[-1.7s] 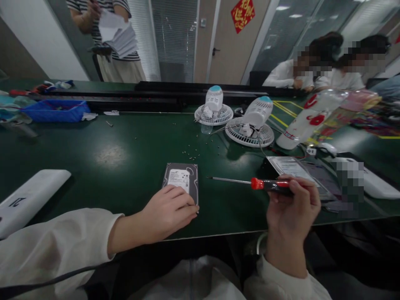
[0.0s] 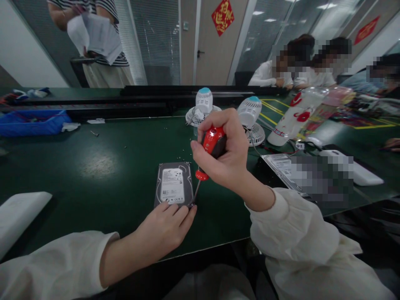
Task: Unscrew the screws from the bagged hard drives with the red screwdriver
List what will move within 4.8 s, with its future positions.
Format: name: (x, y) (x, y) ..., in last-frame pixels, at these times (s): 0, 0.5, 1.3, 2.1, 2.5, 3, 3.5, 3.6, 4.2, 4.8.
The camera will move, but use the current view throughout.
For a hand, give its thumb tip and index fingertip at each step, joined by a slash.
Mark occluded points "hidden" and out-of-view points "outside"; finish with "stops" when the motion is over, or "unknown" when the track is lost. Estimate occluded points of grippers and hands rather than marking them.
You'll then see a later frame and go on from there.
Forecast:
right hand: (194, 142)/(200, 135) (191, 143)/(194, 131) (193, 143)/(184, 136) (195, 147)/(204, 150) (195, 148)/(207, 150) (201, 151)/(201, 144) (195, 152)/(206, 147) (198, 152)/(204, 143) (197, 145)/(205, 146) (198, 148)/(189, 141)

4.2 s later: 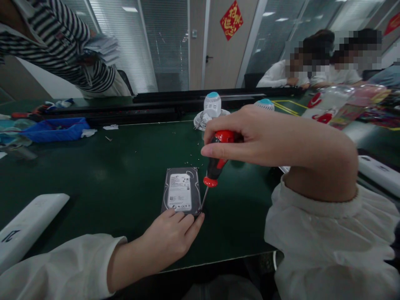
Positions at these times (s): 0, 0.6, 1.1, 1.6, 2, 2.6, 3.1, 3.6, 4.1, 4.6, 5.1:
right hand: (204, 153)/(213, 153) (205, 157)/(196, 148) (207, 158)/(200, 151) (204, 156)/(209, 152) (204, 159)/(209, 148) (209, 160)/(213, 151) (212, 162)/(213, 148) (217, 168)/(212, 144) (213, 161)/(218, 148) (214, 165)/(209, 137) (213, 167)/(207, 138)

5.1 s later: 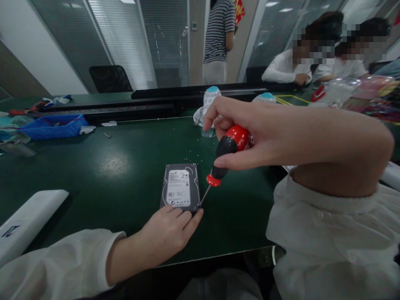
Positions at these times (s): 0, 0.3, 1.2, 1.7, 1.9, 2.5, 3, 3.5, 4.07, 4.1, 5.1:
right hand: (212, 160)/(205, 131) (214, 159)/(205, 128) (211, 155)/(198, 138) (214, 161)/(197, 143) (212, 161)/(197, 143) (206, 164)/(201, 152) (208, 160)/(196, 149) (205, 162)/(194, 150) (206, 167)/(181, 141) (206, 166)/(182, 141) (219, 163)/(194, 144)

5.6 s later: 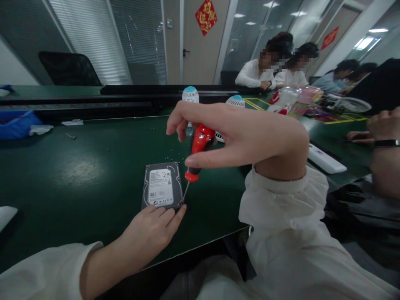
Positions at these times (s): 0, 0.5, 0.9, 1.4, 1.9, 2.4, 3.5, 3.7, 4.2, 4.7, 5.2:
red and black screwdriver: (194, 168) (191, 166) (191, 164) (191, 166) (184, 168) (185, 168) (179, 167) (180, 168) (185, 167) (189, 168) (190, 166)
right hand: (186, 160)/(171, 138) (181, 152)/(171, 135) (182, 151)/(172, 133) (192, 154)/(174, 136) (175, 158)/(173, 149) (175, 156)/(178, 157) (165, 147)/(166, 136) (175, 147)/(165, 135) (175, 148)/(172, 139) (189, 147)/(174, 131) (190, 149)/(177, 134)

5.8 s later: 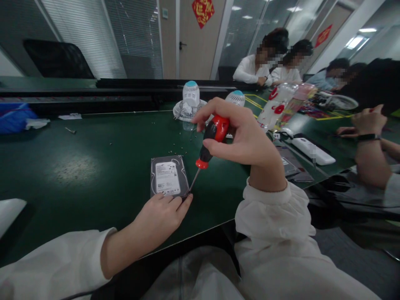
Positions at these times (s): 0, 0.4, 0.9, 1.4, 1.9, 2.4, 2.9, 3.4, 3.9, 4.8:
red and black screwdriver: (205, 156) (208, 157) (214, 154) (235, 176) (234, 182) (234, 182) (234, 183) (234, 182) (234, 183) (252, 148)
left hand: (174, 205)/(190, 197) (175, 205)/(190, 197) (174, 205)/(189, 197) (175, 205)/(189, 198) (182, 195)/(186, 194) (185, 192)/(185, 196) (182, 191)/(181, 192) (184, 191)/(183, 191) (186, 155)/(184, 155) (155, 206)/(149, 192)
right hand: (204, 141)/(193, 127) (209, 143)/(198, 131) (219, 134)/(221, 127) (249, 174)/(260, 175) (246, 177)/(250, 179) (245, 178)/(250, 179) (245, 178)/(249, 180) (245, 178)/(249, 180) (245, 178)/(249, 180) (275, 131)/(287, 119)

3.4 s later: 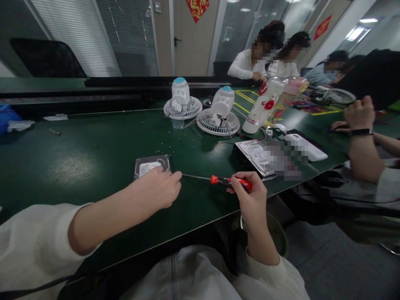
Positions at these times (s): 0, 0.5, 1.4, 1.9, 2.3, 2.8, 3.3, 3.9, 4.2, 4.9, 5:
red and black screwdriver: (221, 181) (220, 181) (231, 145) (120, 156) (121, 151) (120, 154) (107, 166) (110, 165) (116, 162) stops
left hand: (169, 191)/(169, 191) (173, 154)/(172, 154) (133, 208)/(130, 194) (134, 203)/(134, 198) (134, 205)/(136, 209) (134, 203)/(135, 205) (134, 202)/(134, 202) (136, 205)/(137, 201) stops
right hand: (231, 177)/(236, 178) (230, 177)/(236, 178) (252, 127)/(263, 114) (109, 135)/(102, 115) (111, 137)/(99, 116) (110, 140)/(99, 123) (83, 151)/(67, 124) (79, 148)/(97, 143) (80, 146)/(95, 139) (81, 138)/(100, 135) (82, 141)/(97, 136)

